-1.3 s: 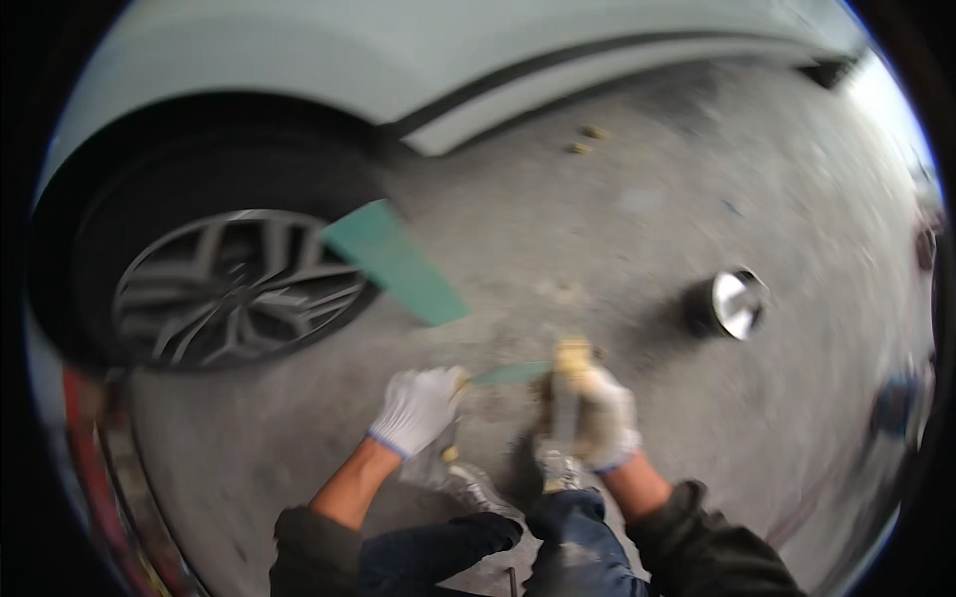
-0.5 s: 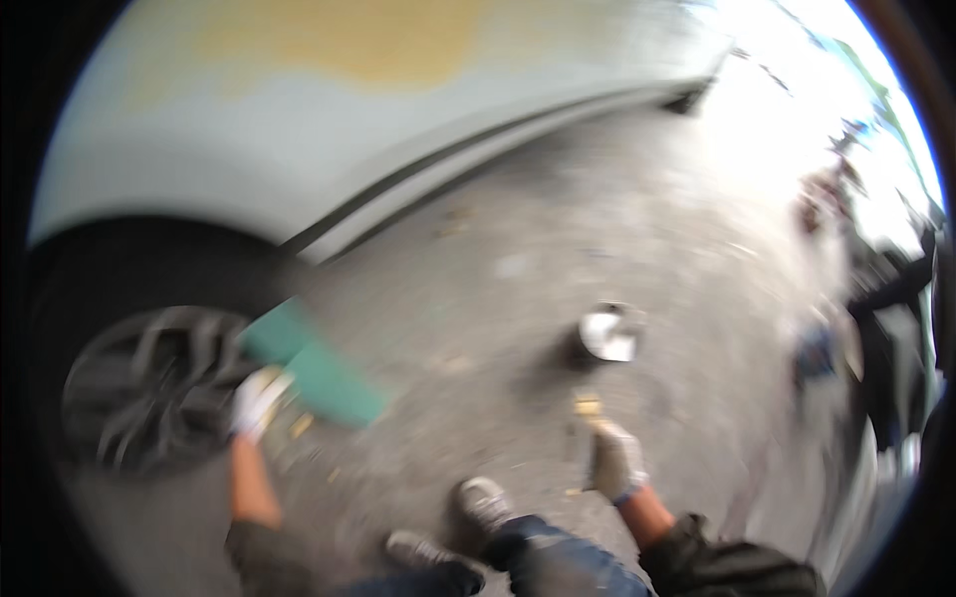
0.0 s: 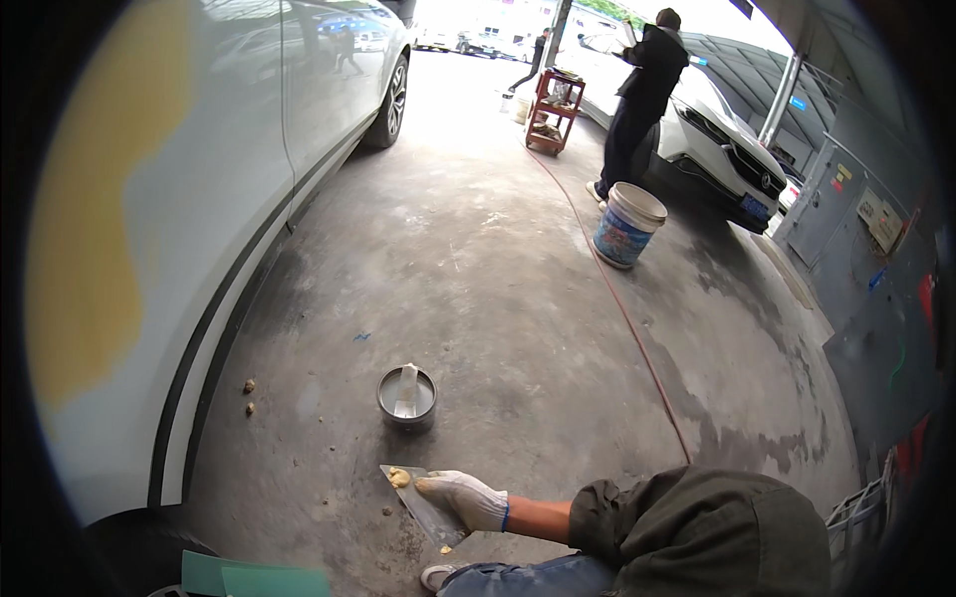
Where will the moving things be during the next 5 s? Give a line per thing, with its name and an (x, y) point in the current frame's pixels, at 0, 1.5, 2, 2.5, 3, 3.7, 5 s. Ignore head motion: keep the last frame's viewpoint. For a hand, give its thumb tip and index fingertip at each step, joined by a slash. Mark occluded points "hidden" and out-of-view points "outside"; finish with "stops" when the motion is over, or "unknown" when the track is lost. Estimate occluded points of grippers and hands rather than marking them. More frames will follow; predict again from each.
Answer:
long metal putty scraper: hidden hidden outside outside outside outside (554, 578)
wide metal putty scraper: (423, 506) (564, 452) (522, 474) (493, 589) (502, 472) (501, 517) (481, 515)
left hand: (230, 596)/outside outside outside outside outside outside outside/(459, 581)
right hand: (417, 483)/(410, 493) (573, 414)/(546, 414) (530, 447)/(504, 439) (534, 580)/(473, 577) (522, 468)/(467, 455) (543, 474)/(513, 477) (472, 513)/(451, 550)

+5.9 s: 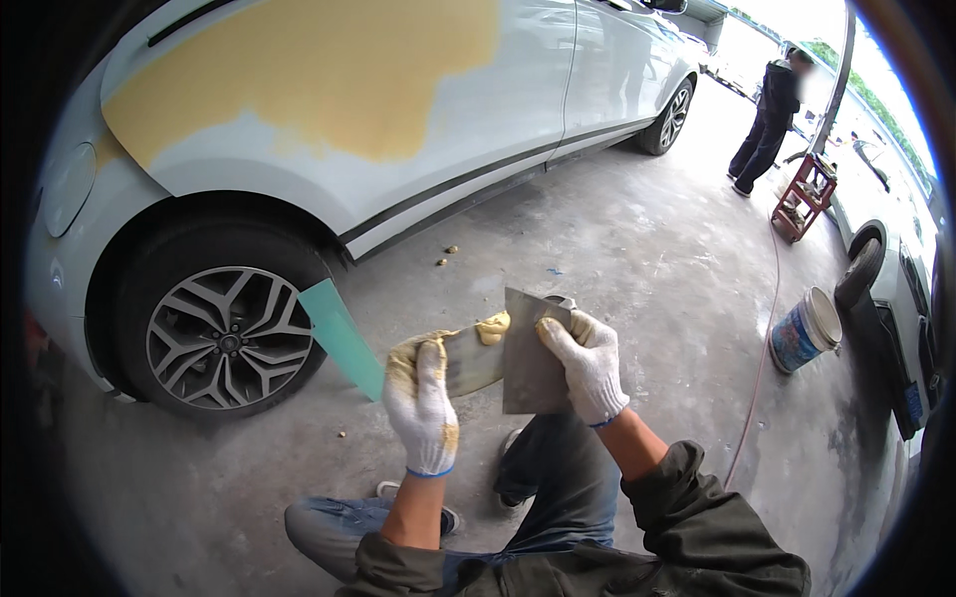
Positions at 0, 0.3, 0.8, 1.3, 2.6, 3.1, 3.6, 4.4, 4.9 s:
long metal putty scraper: (466, 360) (468, 369) (412, 419) (379, 405) (303, 466) (267, 483) (243, 411) hidden hidden
wide metal putty scraper: (533, 354) (507, 378) (451, 387) (424, 374) (374, 433) (403, 382) (343, 359) (226, 318) (246, 197)
left hand: (430, 348)/(434, 343) (469, 394)/(472, 384) (349, 391)/(359, 386) (328, 394)/(342, 386) (232, 471)/(247, 462) (201, 492)/(213, 478) (196, 416)/(204, 413) unknown
right hand: (545, 323)/(538, 325) (513, 338)/(512, 348) (466, 402)/(442, 380) (440, 425)/(406, 402) (392, 416)/(367, 411) (411, 365)/(396, 356) (345, 335)/(342, 336) (236, 277)/(241, 294) (277, 150)/(277, 167)

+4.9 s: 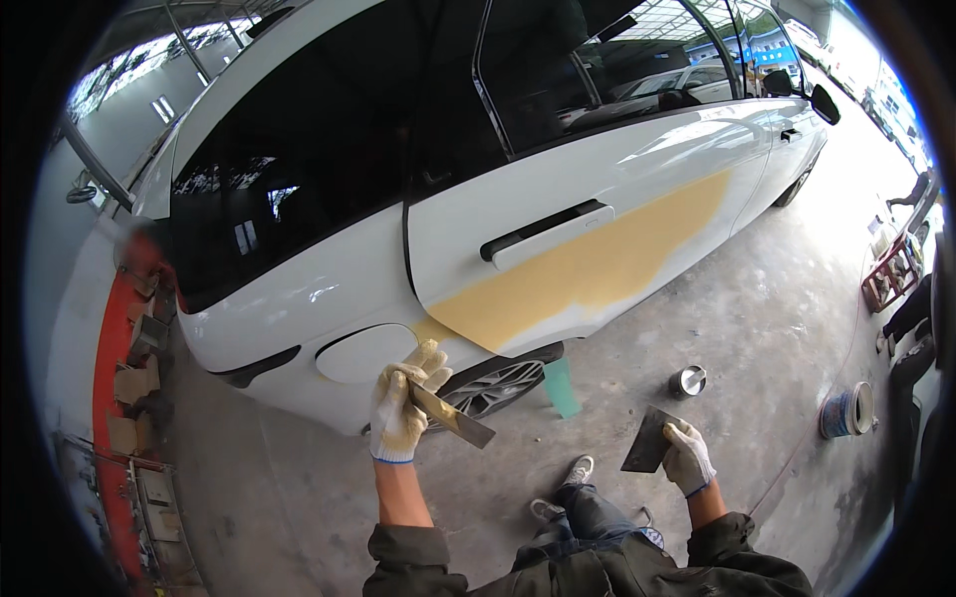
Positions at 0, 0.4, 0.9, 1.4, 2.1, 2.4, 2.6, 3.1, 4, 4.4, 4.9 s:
long metal putty scraper: (450, 416) (472, 402) (472, 381) (467, 377) (530, 476) (579, 518) (616, 534) (746, 545) (749, 553) (746, 537) (839, 501)
wide metal putty scraper: (650, 440) (661, 432) (637, 470) (625, 495) (671, 543) (688, 576) (695, 594) outside outside outside (836, 562)
white car door with yellow filler patch: (605, 251) (605, 251) (589, 252) (590, 253) (649, 298) (687, 324) (703, 340) (765, 320) (773, 356) (762, 373) (587, 291)
left hand: (397, 373)/(417, 374) (437, 367)/(447, 368) (465, 355)/(473, 350) (466, 358)/(473, 357) (526, 441)/(530, 444) (583, 486)/(586, 483) (623, 509)/(624, 505) (762, 523)/(760, 518) (772, 537)/(770, 535) (766, 510)/(765, 502) (841, 475)/(840, 477)
right hand: (666, 425)/(657, 419) (677, 420)/(669, 413) (655, 461)/(649, 456) (645, 486)/(640, 480) (686, 537)/(682, 530) (705, 571)/(703, 563) (711, 590)/(710, 583) outside outside outside (848, 561)/(847, 556)

